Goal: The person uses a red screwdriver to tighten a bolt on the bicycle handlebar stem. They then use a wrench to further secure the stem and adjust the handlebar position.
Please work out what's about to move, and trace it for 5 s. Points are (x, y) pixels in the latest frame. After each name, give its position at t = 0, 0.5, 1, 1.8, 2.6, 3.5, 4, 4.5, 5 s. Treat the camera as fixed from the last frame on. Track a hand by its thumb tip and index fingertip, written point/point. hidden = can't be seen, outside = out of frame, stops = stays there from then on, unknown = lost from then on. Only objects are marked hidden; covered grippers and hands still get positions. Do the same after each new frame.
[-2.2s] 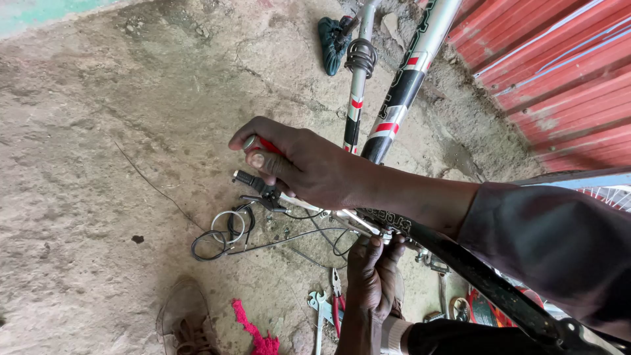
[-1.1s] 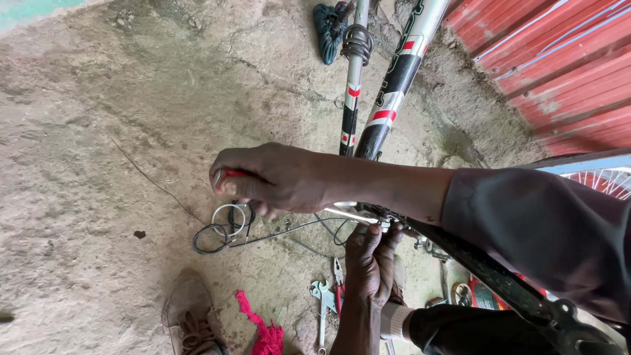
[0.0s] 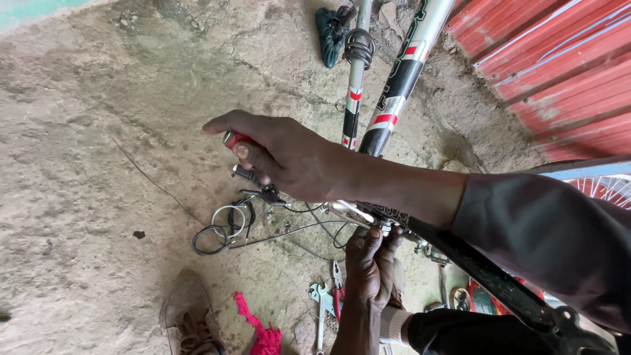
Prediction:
red-handled screwdriver: (246, 146) (304, 172) (306, 171) (305, 173) (305, 183) (306, 181) (301, 193) (294, 199) (301, 197)
right hand: (239, 150)/(211, 132) (257, 117)/(237, 125) (257, 126)/(236, 131) (253, 127)/(233, 136) (241, 145)/(219, 148) (244, 145)/(221, 144) (241, 167)/(212, 162) (240, 190)/(205, 173) (236, 195)/(220, 179)

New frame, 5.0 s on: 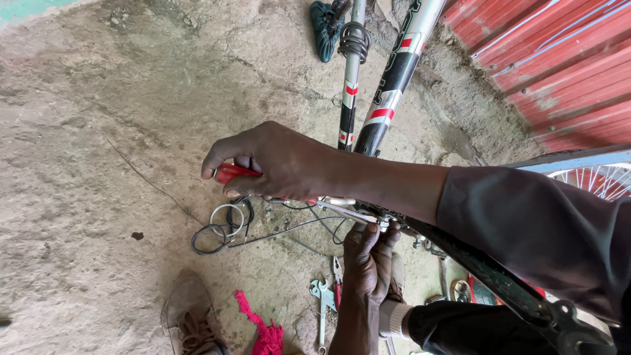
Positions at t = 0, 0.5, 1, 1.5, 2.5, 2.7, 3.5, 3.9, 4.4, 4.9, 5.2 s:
red-handled screwdriver: (296, 197) (255, 160) (301, 193) (296, 212) (302, 209) (235, 192) (307, 199) (302, 207) (304, 211) (298, 217) (294, 209)
right hand: (229, 197)/(212, 181) (235, 191)/(236, 153) (246, 170)/(223, 160) (231, 210)/(209, 213) (234, 204)/(221, 202) (239, 209)/(223, 191) (246, 183)/(226, 168) (242, 192)/(210, 194) (239, 202)/(209, 198) (242, 219)/(203, 218) (230, 198)/(210, 204)

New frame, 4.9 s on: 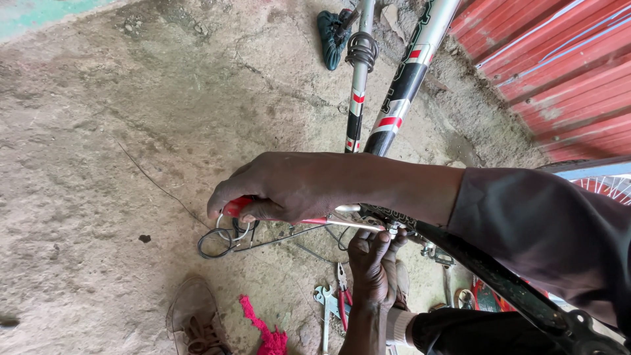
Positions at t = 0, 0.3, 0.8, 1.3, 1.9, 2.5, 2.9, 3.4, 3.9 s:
red-handled screwdriver: (308, 219) (304, 210) (315, 208) (310, 200) (310, 204) (307, 195) (301, 212) (312, 207) (249, 178)
left hand: (386, 236)/(384, 230) (387, 237)/(385, 233) (383, 233)/(382, 227) (384, 237)/(383, 228) (383, 234)/(383, 228) (381, 236)/(380, 228) (381, 236)/(379, 232) (382, 234)/(380, 230) (285, 239)/(289, 234)
right hand: (253, 219)/(216, 216) (243, 198)/(223, 203) (244, 210)/(239, 186) (252, 181)/(239, 178) (246, 196)/(231, 184) (252, 174)/(229, 171) (251, 196)/(218, 200) (249, 199)/(236, 188) (246, 194)/(243, 179)

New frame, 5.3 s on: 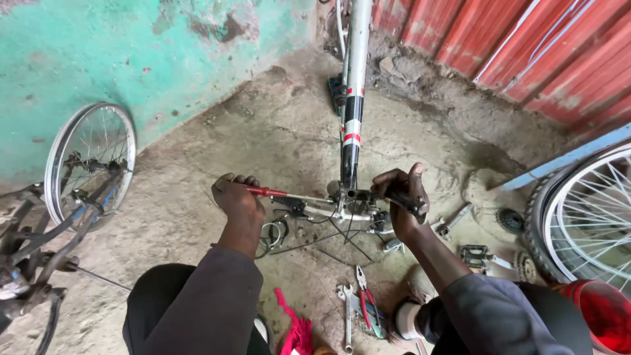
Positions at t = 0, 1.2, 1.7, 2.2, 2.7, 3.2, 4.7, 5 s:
red-handled screwdriver: (278, 193) (281, 196) (268, 199) (355, 264) (471, 225) (457, 221) (426, 228) (424, 229)
left hand: (219, 183)/(228, 176) (225, 185)/(229, 184) (211, 187)/(220, 184) (324, 255)/(343, 260) (346, 215)/(324, 201) (352, 216)/(333, 202) (345, 216)/(337, 212) (335, 212)/(334, 211)
right hand: (423, 164)/(374, 178) (418, 163)/(392, 181) (431, 173)/(400, 166) (374, 265)/(357, 255) (469, 218)/(449, 219) (450, 223)/(433, 223) (421, 231)/(404, 235) (420, 228)/(401, 236)

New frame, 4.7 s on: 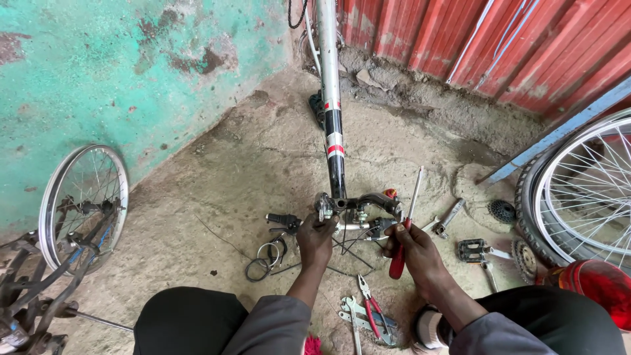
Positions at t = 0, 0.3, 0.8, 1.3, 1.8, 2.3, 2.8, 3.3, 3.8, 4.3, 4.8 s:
red-handled screwdriver: (407, 224) (405, 224) (405, 224) (402, 223) (399, 224) (398, 225) (399, 221) (377, 221) (376, 221) (433, 202) (394, 222)
left hand: (332, 221)/(325, 218) (323, 218)/(322, 217) (320, 221)/(326, 219) (311, 215)/(314, 214) (317, 214)/(318, 211) (320, 216)/(312, 208) (327, 217)/(321, 216) (330, 216)/(329, 221) (329, 213)/(320, 214) (341, 242)/(345, 248) (310, 234)/(313, 231)
right hand: (402, 227)/(387, 232) (401, 224)/(385, 233) (400, 225)/(385, 233) (397, 224)/(383, 233) (394, 226)/(380, 234) (392, 227)/(378, 236) (389, 221)/(381, 219) (372, 222)/(367, 215) (373, 223)/(368, 215) (437, 203)/(426, 196) (381, 227)/(373, 225)

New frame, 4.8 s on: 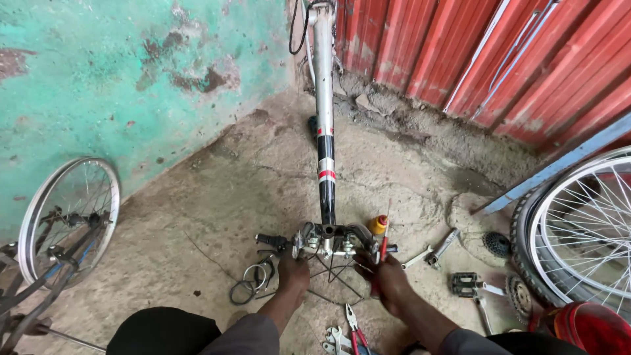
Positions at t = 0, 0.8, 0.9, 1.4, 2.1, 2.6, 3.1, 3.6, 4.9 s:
red-handled screwdriver: (383, 249) (368, 242) (370, 242) (369, 246) (371, 243) (377, 241) (373, 240) (373, 239) (376, 224)
black bicycle fork with handlebar: (328, 232) (330, 228) (329, 232) (330, 229) (329, 228) (329, 228) (328, 228) (331, 225) (332, 214)
left hand: (299, 255)/(302, 253) (321, 265)/(315, 256) (321, 264)/(305, 257) (307, 246)/(309, 246) (313, 250)/(308, 239) (306, 246)/(305, 243) (294, 243)/(296, 238) (307, 240)/(307, 232) (305, 249)/(312, 232)
right hand: (368, 254)/(361, 251) (357, 246)/(355, 243) (360, 248)/(352, 242) (362, 245)/(351, 244) (362, 244)/(350, 248) (367, 252)/(358, 247) (359, 253)/(354, 250) (362, 248)/(358, 250) (379, 243)/(377, 239)

